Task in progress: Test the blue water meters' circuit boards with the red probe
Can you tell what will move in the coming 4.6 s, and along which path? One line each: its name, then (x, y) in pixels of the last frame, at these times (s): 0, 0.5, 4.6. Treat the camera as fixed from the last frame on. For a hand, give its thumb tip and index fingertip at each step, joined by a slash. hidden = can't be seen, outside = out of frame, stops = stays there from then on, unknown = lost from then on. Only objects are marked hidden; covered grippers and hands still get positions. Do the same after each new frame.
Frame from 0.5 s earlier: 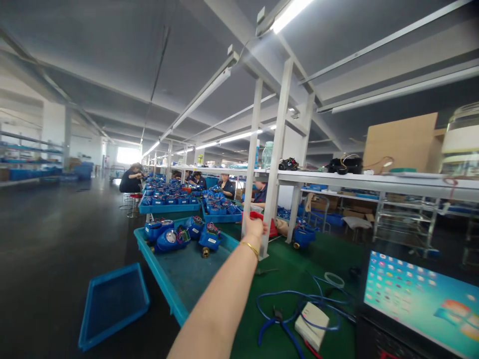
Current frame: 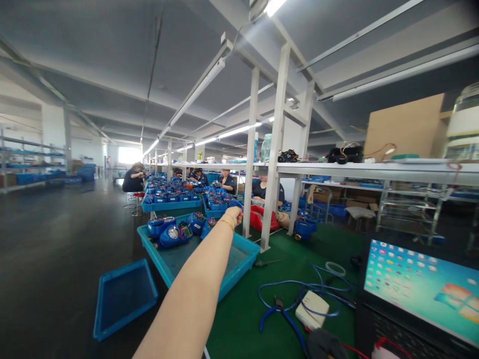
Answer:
left hand: (252, 195)/(251, 197) (399, 325)/(429, 316) outside

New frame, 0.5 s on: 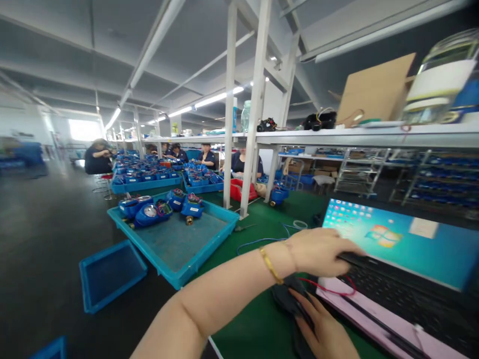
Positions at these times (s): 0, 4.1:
left hand: (342, 263)/(363, 253) outside

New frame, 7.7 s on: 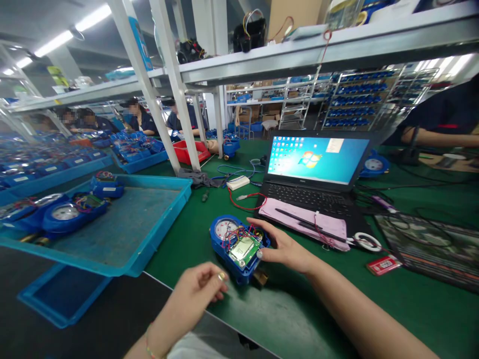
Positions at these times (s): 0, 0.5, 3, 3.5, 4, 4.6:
blue-handled cutting pliers: hidden hidden (333, 199) (339, 185) (388, 180) (325, 198)
open blue water meter: (238, 247) (242, 248) (262, 264) (262, 264) (262, 264) (245, 259)
left hand: (228, 275)/(227, 285) (227, 222)/(225, 227) (289, 184)/(279, 194) unknown
right hand: (258, 253)/(248, 220) (257, 256)/(248, 220) (320, 208)/(287, 184) (337, 199)/(313, 178) (379, 183)/(351, 175) (332, 190)/(295, 200)

